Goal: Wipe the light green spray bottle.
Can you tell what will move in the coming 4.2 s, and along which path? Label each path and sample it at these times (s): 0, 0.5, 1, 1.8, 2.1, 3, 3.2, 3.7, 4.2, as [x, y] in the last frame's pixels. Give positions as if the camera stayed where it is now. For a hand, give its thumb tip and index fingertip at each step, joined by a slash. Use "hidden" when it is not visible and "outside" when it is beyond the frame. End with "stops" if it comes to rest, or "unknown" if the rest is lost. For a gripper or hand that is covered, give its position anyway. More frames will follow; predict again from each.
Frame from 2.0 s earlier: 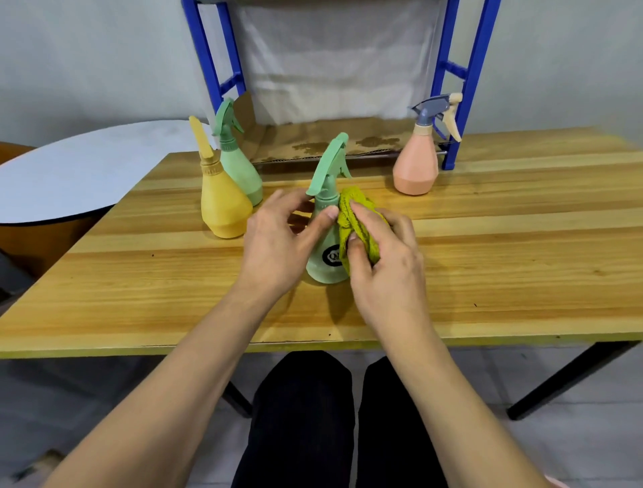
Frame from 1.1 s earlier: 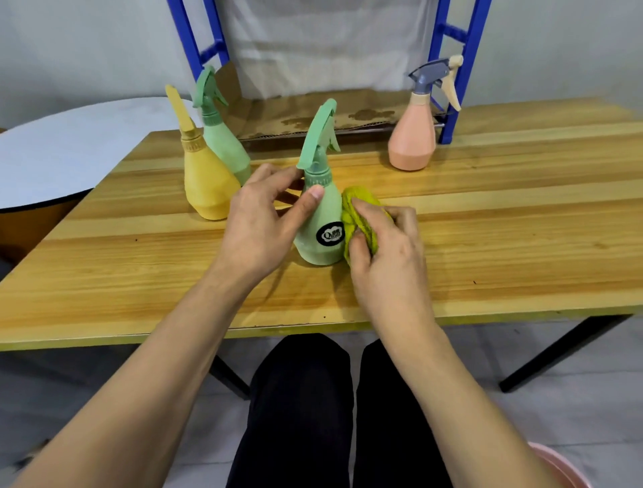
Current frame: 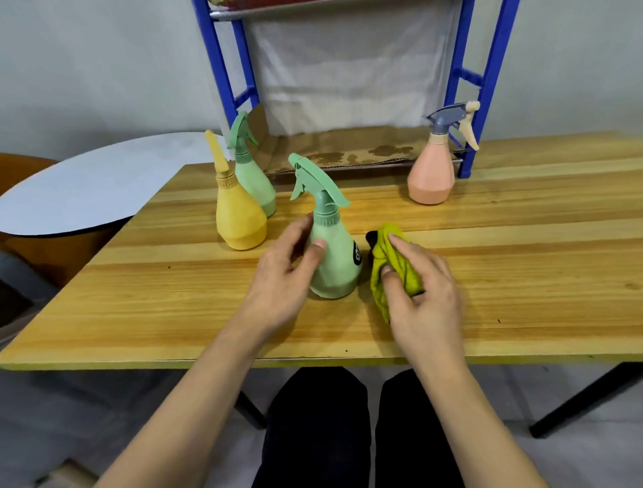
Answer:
light green spray bottle with black sticker: [331, 247] [336, 245] [336, 246] [325, 247] [328, 249] [323, 245] [327, 242] [324, 240] [294, 214]
yellow-green and black cloth: [392, 269] [373, 261] [369, 255] [370, 261] [365, 251] [356, 245] [373, 265] [366, 263] [358, 269]
left hand: [321, 240]/[321, 217] [332, 243]/[324, 215] [333, 244]/[325, 215] [325, 240]/[314, 220] [322, 247]/[319, 217] [326, 247]/[318, 228] [328, 245]/[316, 225] [346, 254]/[320, 215] [316, 215]/[292, 200]
right hand: [387, 268]/[390, 233] [372, 261]/[370, 230] [364, 251]/[363, 217] [364, 278]/[364, 240] [362, 266]/[360, 228] [353, 269]/[341, 233] [367, 276]/[356, 244] [363, 276]/[363, 233] [356, 277]/[362, 236]

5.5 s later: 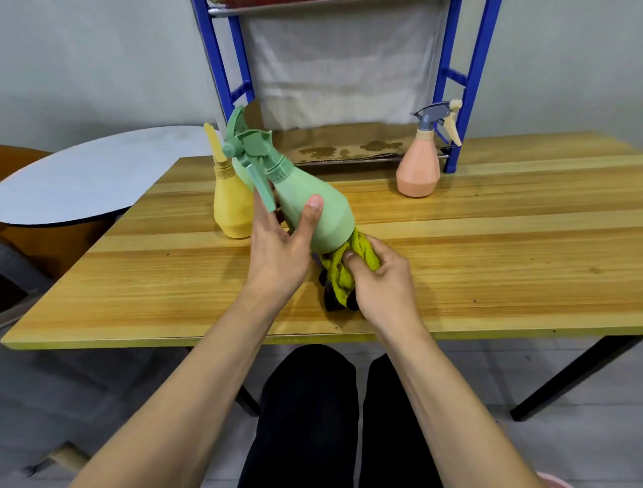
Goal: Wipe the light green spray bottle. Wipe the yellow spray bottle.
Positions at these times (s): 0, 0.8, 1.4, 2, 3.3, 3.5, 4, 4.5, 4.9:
light green spray bottle with black sticker: [300, 194] [278, 195] [285, 233] [267, 235] [277, 226] [288, 217] [348, 167] [387, 152] [362, 152]
yellow-green and black cloth: [348, 268] [353, 268] [348, 256] [345, 262] [357, 262] [363, 258] [405, 240] [403, 237] [400, 234]
left hand: [314, 198]/[282, 173] [306, 198]/[279, 177] [318, 240]/[296, 211] [316, 233]/[276, 204] [296, 249]/[270, 211] [304, 249]/[276, 210] [352, 203]/[326, 171] [382, 184]/[360, 159] [355, 209]/[343, 192]
right hand: [349, 255]/[344, 236] [357, 252]/[344, 243] [353, 269]/[343, 232] [345, 261]/[334, 236] [339, 269]/[356, 246] [355, 265]/[361, 235] [393, 246]/[402, 223] [392, 240]/[400, 222] [388, 241]/[398, 228]

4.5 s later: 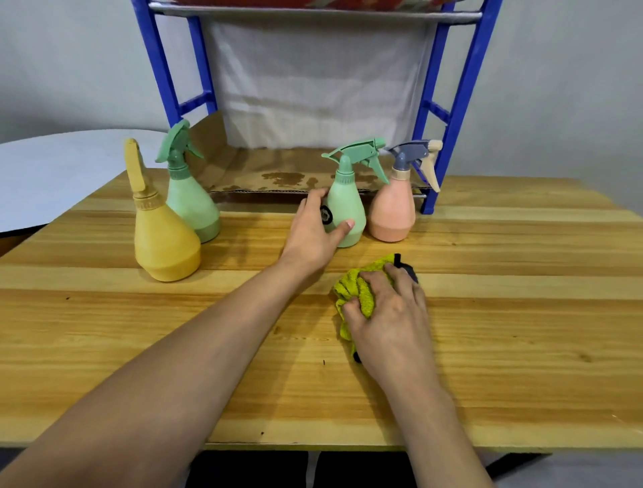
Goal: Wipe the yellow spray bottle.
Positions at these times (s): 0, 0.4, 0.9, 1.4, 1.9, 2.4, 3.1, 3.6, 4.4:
light green spray bottle with black sticker: [345, 201] [301, 208] stops
yellow spray bottle: [159, 226] [159, 226] [159, 226] [176, 228] [237, 291] [247, 296] [258, 297] stops
yellow-green and black cloth: [366, 296] [362, 293] [309, 305] [307, 308] [316, 310] [374, 267] [314, 249] [370, 248] [205, 242]
left hand: [348, 225]/[325, 193] [312, 256]/[300, 232] [163, 255]/[139, 242] [194, 238]/[159, 212] [239, 311]/[228, 263] [254, 291]/[244, 246] [256, 295]/[248, 252] [255, 296]/[245, 250] [270, 325]/[237, 265]
right hand: [351, 300]/[364, 275] [346, 303]/[361, 283] [293, 316]/[310, 288] [291, 319]/[306, 291] [309, 320]/[326, 299] [391, 255]/[390, 237] [290, 241]/[305, 226] [353, 237]/[366, 221] [181, 270]/[186, 199]

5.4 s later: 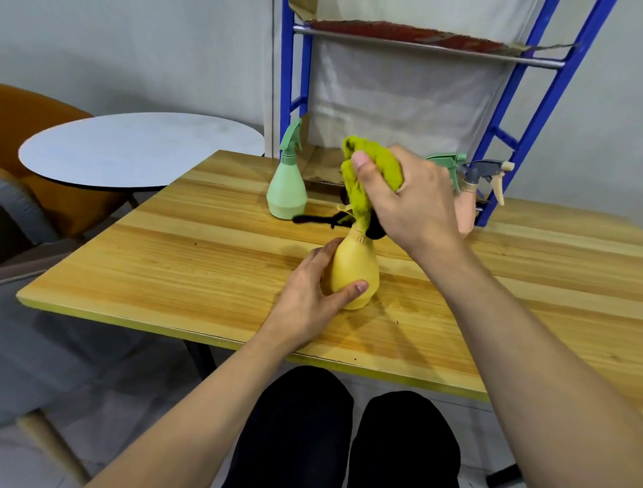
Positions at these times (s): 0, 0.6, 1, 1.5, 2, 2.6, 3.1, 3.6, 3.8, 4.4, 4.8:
yellow-green and black cloth: [368, 182] [390, 188] [407, 217] [402, 293] [382, 257] [378, 279] [376, 289] [380, 283] [373, 254] [378, 280] [373, 286]
left hand: [365, 284]/[338, 237] [366, 283]/[338, 235] [364, 284]/[338, 234] [367, 277]/[335, 235] [358, 238]/[365, 228] [355, 236]/[352, 229] [356, 233]/[346, 223] [345, 240]/[345, 217] [349, 242]/[348, 216] stops
right hand: [372, 145]/[380, 177] [401, 149]/[393, 174] [434, 182]/[410, 200] [400, 284]/[418, 274] [389, 245]/[389, 226] [385, 265]/[375, 250] [380, 281]/[378, 258] [386, 262]/[387, 245] [378, 247]/[380, 223] [389, 257]/[385, 241] [385, 270]/[384, 251]

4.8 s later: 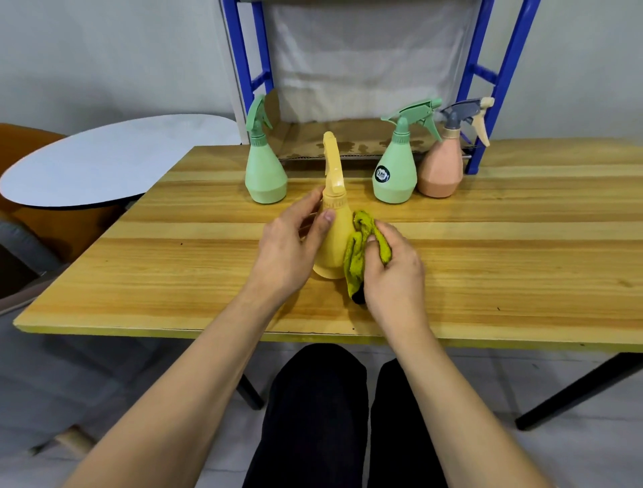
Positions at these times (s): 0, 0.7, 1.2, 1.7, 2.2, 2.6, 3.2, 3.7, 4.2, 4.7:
yellow spray bottle: [335, 224] [328, 218] [324, 221] [328, 222] [326, 220] [321, 220] [323, 220] [319, 221] [317, 219] [259, 203]
yellow-green and black cloth: [363, 254] [362, 255] [347, 230] [359, 256] [358, 255] [357, 255] [349, 254] [349, 252] [343, 255] [332, 255]
left hand: [331, 211]/[321, 185] [325, 210]/[316, 188] [322, 228]/[315, 198] [327, 225]/[315, 193] [328, 223]/[309, 195] [333, 208]/[309, 186] [321, 202]/[315, 179] [331, 200]/[308, 188] [324, 212]/[317, 203] [259, 186]/[250, 183]
right hand: [372, 235]/[368, 216] [363, 246]/[368, 219] [357, 235]/[357, 205] [362, 247]/[362, 221] [358, 253]/[361, 222] [357, 254]/[362, 220] [348, 249]/[354, 217] [350, 252]/[358, 219] [348, 249]/[350, 216] [336, 265]/[328, 236]

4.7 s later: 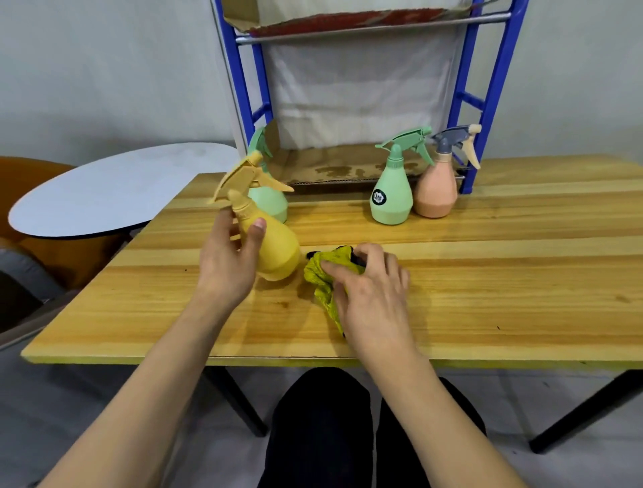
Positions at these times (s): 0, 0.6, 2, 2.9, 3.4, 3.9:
yellow spray bottle: [260, 230] [327, 227] [288, 223] [307, 257] [306, 249] [309, 243]
yellow-green and black cloth: [332, 279] [330, 296] [351, 238] [336, 260] [382, 267] [384, 284]
left hand: [260, 216]/[251, 212] [335, 214]/[319, 207] [286, 204]/[271, 198] [315, 245]/[312, 236] [323, 235]/[296, 220] [314, 272]/[293, 227]
right hand: [336, 289]/[327, 261] [331, 301]/[341, 284] [353, 215]/[349, 224] [338, 239]/[330, 233] [359, 279]/[373, 253] [371, 273]/[366, 263]

